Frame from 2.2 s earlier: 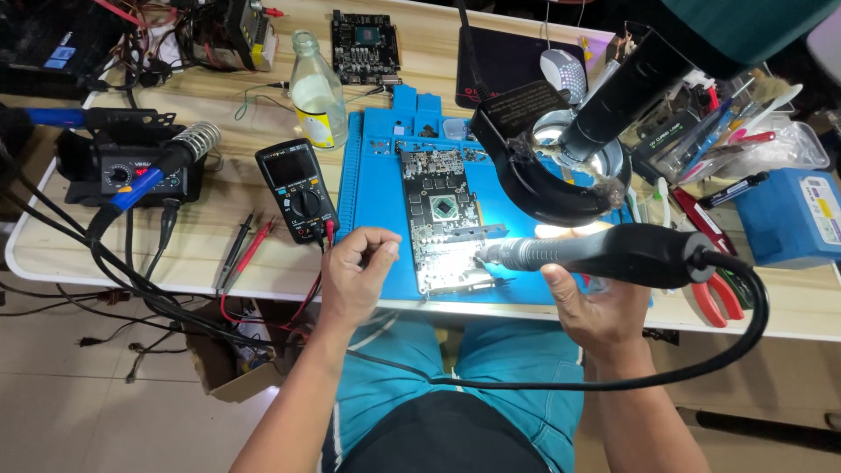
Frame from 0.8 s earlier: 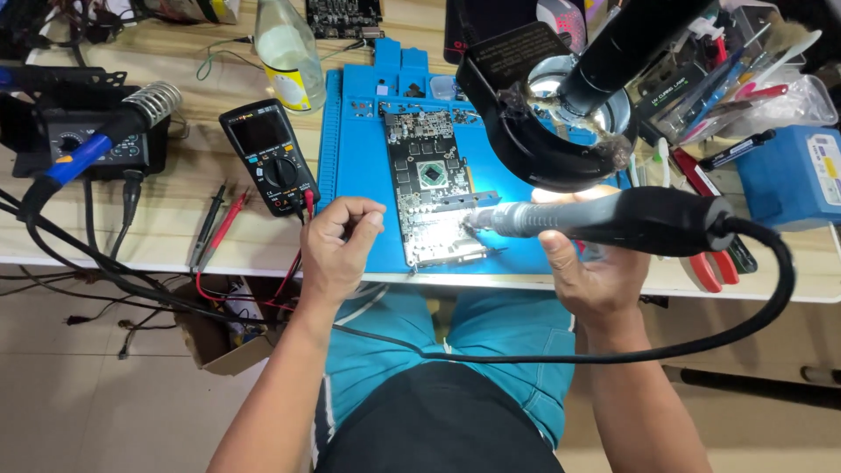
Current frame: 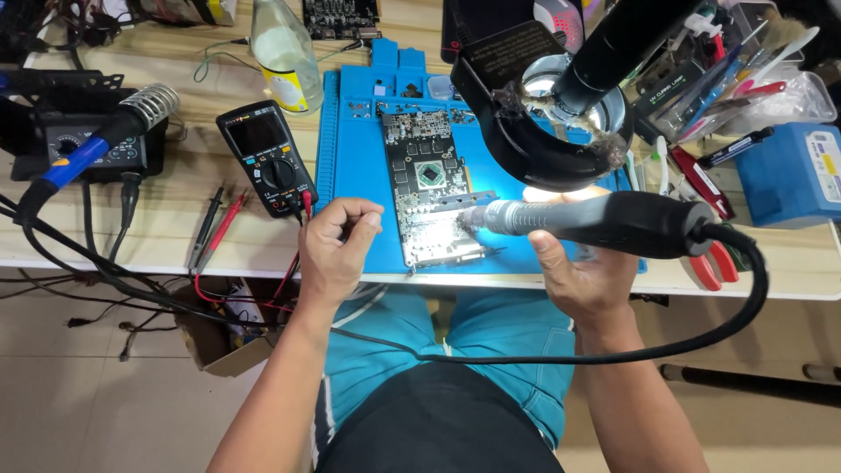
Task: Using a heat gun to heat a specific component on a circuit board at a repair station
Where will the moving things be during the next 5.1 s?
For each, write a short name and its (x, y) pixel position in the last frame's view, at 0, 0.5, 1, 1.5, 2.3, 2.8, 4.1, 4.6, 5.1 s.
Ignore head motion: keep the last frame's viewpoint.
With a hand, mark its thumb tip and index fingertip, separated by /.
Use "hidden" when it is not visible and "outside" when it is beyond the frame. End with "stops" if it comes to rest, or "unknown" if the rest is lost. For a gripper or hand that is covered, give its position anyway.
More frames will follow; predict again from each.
right hand: (538, 235)/(565, 197) (541, 232)/(569, 195) (539, 233)/(565, 194) (535, 234)/(564, 197) (536, 237)/(567, 196) (537, 237)/(561, 204) (536, 238)/(567, 204) (533, 233)/(555, 207) (535, 234)/(554, 213)

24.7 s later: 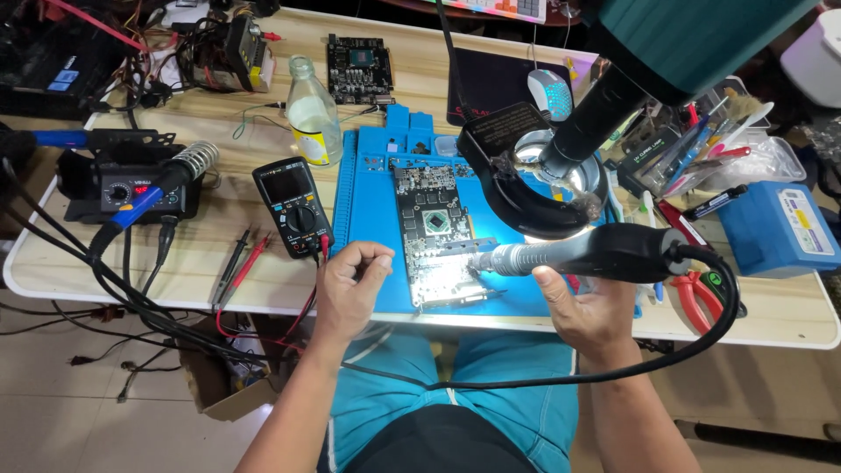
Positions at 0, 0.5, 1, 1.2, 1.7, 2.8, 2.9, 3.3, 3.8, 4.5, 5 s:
left hand: (386, 257)/(390, 254) (388, 257)/(392, 255) (387, 256)/(391, 254) (387, 257)/(391, 254) (386, 256)/(390, 255) (386, 257)/(390, 255) (386, 257)/(390, 256) (387, 259)/(392, 258) (397, 266)/(402, 263) (404, 270)/(409, 267) (406, 270)/(410, 268)

